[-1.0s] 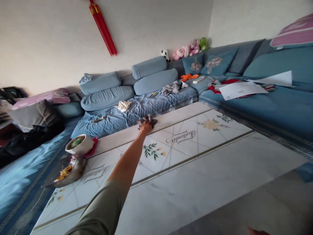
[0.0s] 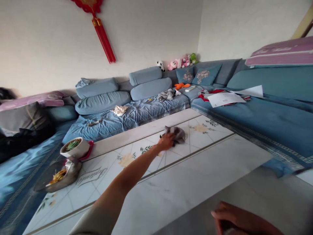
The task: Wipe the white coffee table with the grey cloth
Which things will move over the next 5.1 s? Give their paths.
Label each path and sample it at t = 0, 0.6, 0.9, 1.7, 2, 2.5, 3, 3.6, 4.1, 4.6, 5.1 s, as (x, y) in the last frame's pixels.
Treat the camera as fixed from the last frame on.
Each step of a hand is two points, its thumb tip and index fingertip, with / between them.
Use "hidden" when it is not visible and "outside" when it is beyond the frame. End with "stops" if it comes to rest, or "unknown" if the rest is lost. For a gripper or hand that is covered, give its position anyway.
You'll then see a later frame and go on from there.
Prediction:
grey cloth: (175, 135) (134, 183) (161, 200) (199, 180) (150, 201) (184, 187) (160, 157) (141, 145) (127, 136) (177, 159) (189, 160)
left hand: (172, 142)/(175, 137) (131, 194)/(140, 181) (151, 213)/(163, 202) (194, 192)/(201, 183) (144, 215)/(155, 202) (180, 203)/(185, 190) (159, 169)/(162, 160) (142, 153)/(143, 147) (131, 140)/(131, 136) (168, 162)/(174, 158) (181, 164)/(186, 159)

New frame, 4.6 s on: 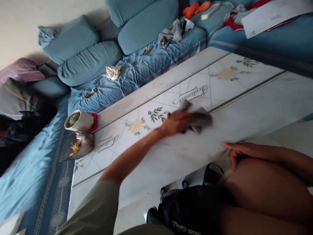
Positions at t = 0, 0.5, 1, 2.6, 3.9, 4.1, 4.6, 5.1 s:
grey cloth: (195, 118) (210, 117) (146, 92) (163, 164) (164, 137) (147, 132) (156, 132) (157, 106)
left hand: (183, 123)/(190, 118) (199, 123)/(205, 117) (154, 98)/(154, 94) (158, 179)/(167, 168) (161, 148)/(166, 138) (147, 143)/(150, 134) (153, 143)/(157, 134) (159, 112)/(159, 106)

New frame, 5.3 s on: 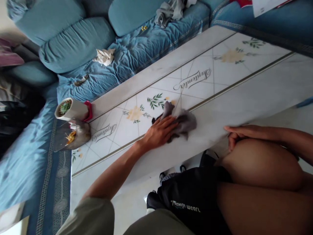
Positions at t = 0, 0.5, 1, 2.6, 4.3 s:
grey cloth: (177, 122) (150, 91) (145, 109) (143, 98) (203, 139)
left hand: (171, 133)/(177, 124) (154, 95)/(153, 90) (144, 120)/(147, 111) (146, 107)/(147, 99) (193, 149)/(203, 140)

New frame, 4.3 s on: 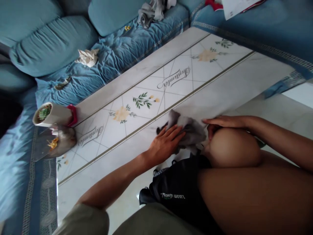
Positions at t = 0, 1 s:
grey cloth: (185, 132) (179, 107)
left hand: (176, 142)/(185, 133) (175, 119)/(181, 110)

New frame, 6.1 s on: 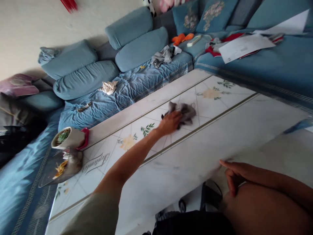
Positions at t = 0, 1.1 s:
grey cloth: (180, 114) (219, 158)
left hand: (176, 123)/(181, 117) (210, 168)/(222, 160)
right hand: (221, 160)/(236, 194) (254, 206)/outside

